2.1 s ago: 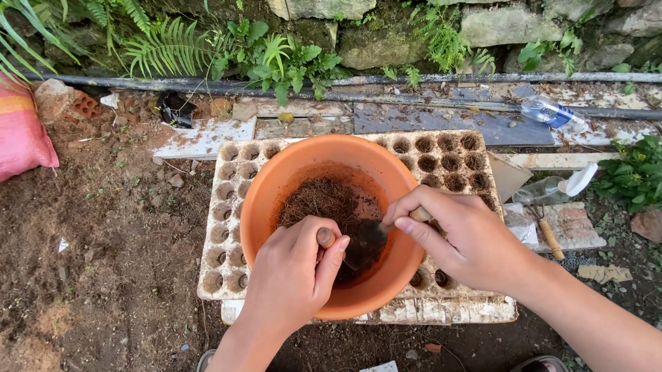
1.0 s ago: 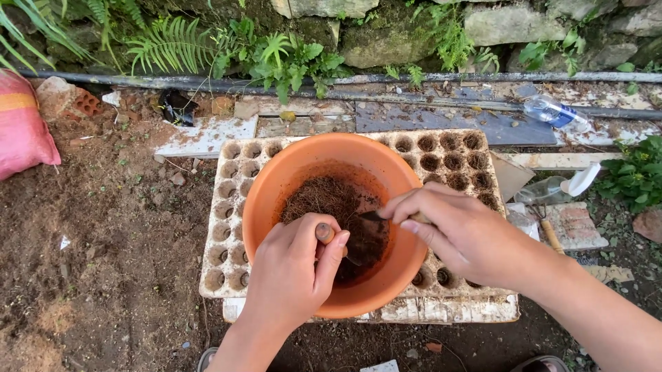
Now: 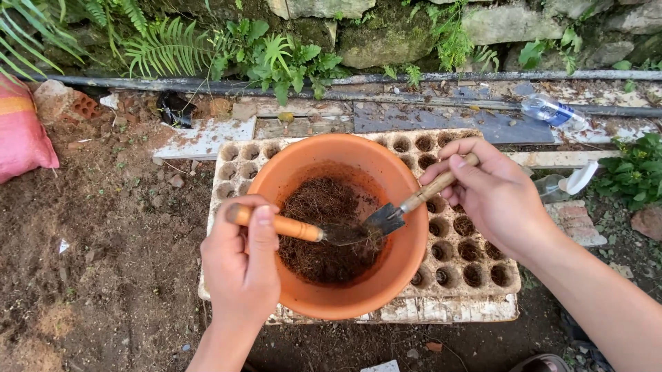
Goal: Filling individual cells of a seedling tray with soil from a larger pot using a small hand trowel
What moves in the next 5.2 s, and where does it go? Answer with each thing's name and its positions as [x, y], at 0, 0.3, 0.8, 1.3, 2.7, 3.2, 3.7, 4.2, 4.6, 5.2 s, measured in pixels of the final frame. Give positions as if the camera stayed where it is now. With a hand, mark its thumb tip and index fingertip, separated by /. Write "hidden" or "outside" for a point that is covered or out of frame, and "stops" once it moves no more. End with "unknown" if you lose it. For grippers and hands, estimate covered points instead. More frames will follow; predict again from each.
small trowel with orange handle: [302, 230] [295, 221] [295, 219] [315, 237] [325, 238] stops
small trowel with pale wooden handle: [416, 200] [428, 187] [440, 179] [525, 146] [470, 167] [479, 166] [459, 169] [470, 162] [446, 178] [383, 257]
left hand: [267, 211]/[278, 211] [231, 201]/[253, 206] [238, 196]/[261, 202] [305, 220]/[305, 221] [318, 223]/[317, 225] [318, 224]/[317, 226] [320, 224]/[319, 227] [318, 226]/[319, 227] [312, 228]/[315, 230] [334, 233]/[324, 239]
right hand: [457, 160]/[441, 160] [471, 149]/[462, 146] [491, 137]/[483, 130] [597, 103]/[590, 96] [479, 169]/[464, 155] [484, 146]/[482, 147] [460, 162]/[457, 160] [479, 146]/[474, 145] [460, 181]/[453, 173] [382, 267]/[375, 257]

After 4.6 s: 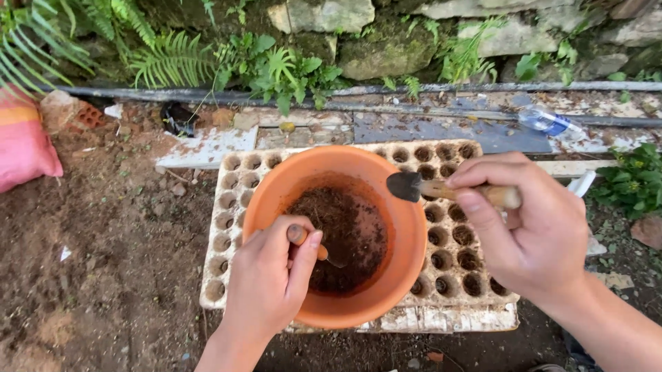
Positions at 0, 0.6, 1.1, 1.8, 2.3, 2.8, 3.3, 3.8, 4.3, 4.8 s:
small trowel with orange handle: [320, 251] [324, 250] [322, 252] [326, 250] [339, 259] [315, 260] [301, 248] [310, 256] [310, 258] [315, 256]
small trowel with pale wooden handle: [443, 190] [382, 267] [390, 239] [396, 236] [392, 245] [400, 230] [427, 198] [515, 155] [483, 163] [461, 177]
left hand: [313, 238]/[315, 239] [334, 243]/[325, 249] [333, 246]/[326, 248] [337, 244]/[328, 248] [333, 237]/[328, 243] [292, 230]/[308, 243] [269, 222]/[279, 228] [301, 238]/[302, 240] [301, 240]/[299, 242] [310, 239]/[307, 242]
right hand: [456, 193]/[449, 185] [381, 277]/[375, 267] [390, 260]/[383, 248] [398, 250]/[388, 241] [403, 241]/[391, 231] [426, 204]/[411, 201] [471, 173]/[456, 160] [571, 121]/[564, 112] [490, 145]/[487, 145] [465, 170]/[460, 169]

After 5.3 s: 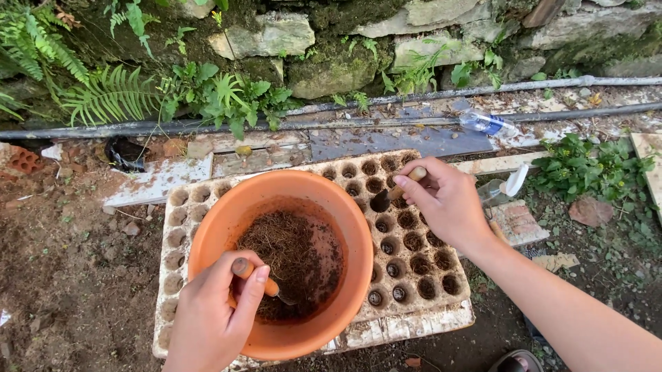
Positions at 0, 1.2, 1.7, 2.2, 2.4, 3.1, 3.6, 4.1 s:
small trowel with orange handle: [269, 286] [268, 250] [276, 249] [293, 277] [294, 284] [246, 281] [268, 290] [273, 290]
small trowel with pale wooden handle: [399, 189] [322, 228] [336, 226] [344, 251] [351, 260] [377, 209] [431, 178] [402, 194]
left hand: [261, 271]/[261, 275] [281, 251]/[277, 234] [288, 249]/[287, 240] [293, 264]/[288, 272] [285, 268]/[291, 272] [209, 277]/[227, 270] [256, 273]/[263, 280] [265, 277]/[270, 281]
right hand: [399, 181]/[395, 177] [326, 233]/[318, 221] [335, 228]/[326, 216] [349, 250]/[335, 243] [355, 251]/[351, 247] [411, 180]/[396, 176] [452, 160]/[445, 154] [407, 188]/[402, 183]

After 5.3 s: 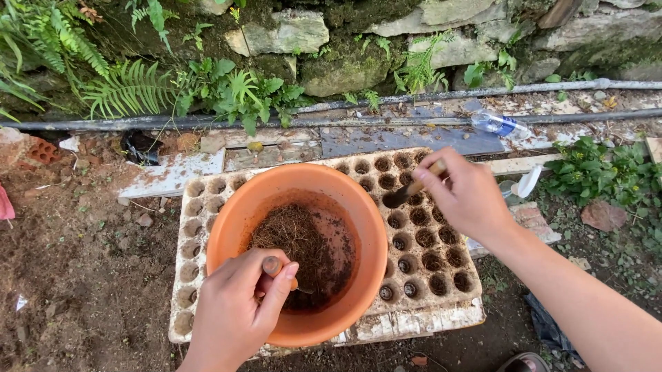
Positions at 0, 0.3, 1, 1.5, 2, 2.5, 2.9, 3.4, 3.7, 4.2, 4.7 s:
small trowel with orange handle: [289, 281] [288, 281] [272, 252] [259, 258] [296, 264] [299, 267] [277, 256] [278, 266] [289, 269] stops
small trowel with pale wooden handle: [415, 186] [416, 184] [329, 248] [338, 243] [354, 235] [347, 259] [371, 224] [433, 159] [424, 168] [411, 175] [409, 172]
left hand: [291, 268]/[285, 275] [289, 269]/[283, 274] [284, 250]/[273, 257] [271, 254]/[263, 260] [309, 264]/[298, 268] [307, 258]/[294, 265] [252, 246]/[264, 243] [267, 247]/[275, 258] [283, 252]/[286, 264] stops
right hand: [416, 174]/[419, 178] [418, 171]/[420, 175] [339, 252]/[328, 239] [343, 241]/[338, 242] [362, 250]/[348, 238] [358, 256]/[343, 252] [392, 197]/[379, 192] [481, 126]/[467, 124] [441, 157]/[434, 152] [414, 174]/[410, 170] [413, 171]/[406, 168]

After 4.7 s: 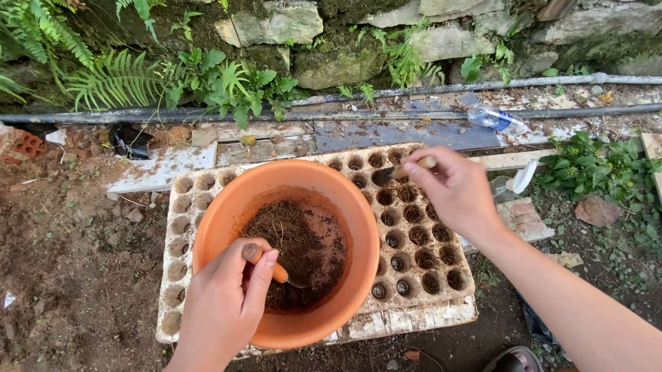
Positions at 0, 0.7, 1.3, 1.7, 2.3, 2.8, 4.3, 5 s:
small trowel with pale wooden handle: [402, 170] [411, 168] [424, 158] [412, 172] [420, 161] [417, 169] [323, 264] [336, 250]
left hand: [269, 255]/[275, 267] [280, 258]/[277, 260] [275, 258]/[277, 261] [276, 258]/[276, 264] [271, 256]/[274, 263] [275, 257]/[276, 262] [282, 263]/[273, 269] [289, 265]/[282, 272]
right hand: [407, 169]/[400, 166] [421, 159]/[416, 157] [431, 144]/[431, 147] [426, 156]/[420, 157] [433, 145]/[428, 149] [426, 152]/[421, 158] [328, 261]/[319, 256] [348, 246]/[342, 241]

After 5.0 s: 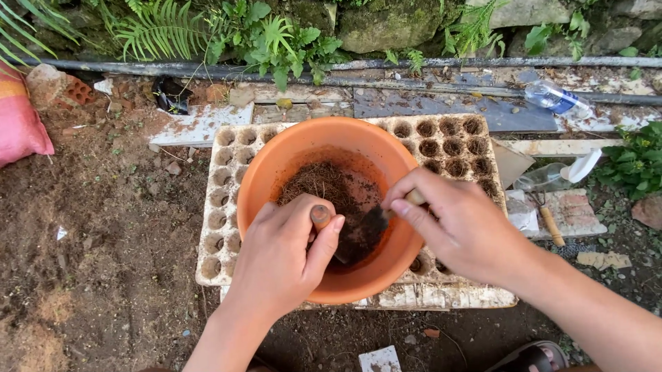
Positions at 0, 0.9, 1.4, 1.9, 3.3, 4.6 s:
small trowel with orange handle: [325, 228] [326, 225] [319, 224] [313, 228] [320, 243] [318, 226]
small trowel with pale wooden handle: [385, 212] [393, 235] [378, 241] [400, 196] [485, 148] [391, 237]
left hand: [337, 221]/[327, 228] [336, 220]/[324, 234] [331, 218]/[316, 228] [305, 211]/[312, 217] [324, 224]/[319, 233] [334, 227]/[328, 220]
right hand: [400, 209]/[392, 204] [399, 250]/[380, 242] [382, 248]/[368, 240] [429, 175]/[406, 170] [499, 136]/[490, 137] [398, 244]/[388, 222]

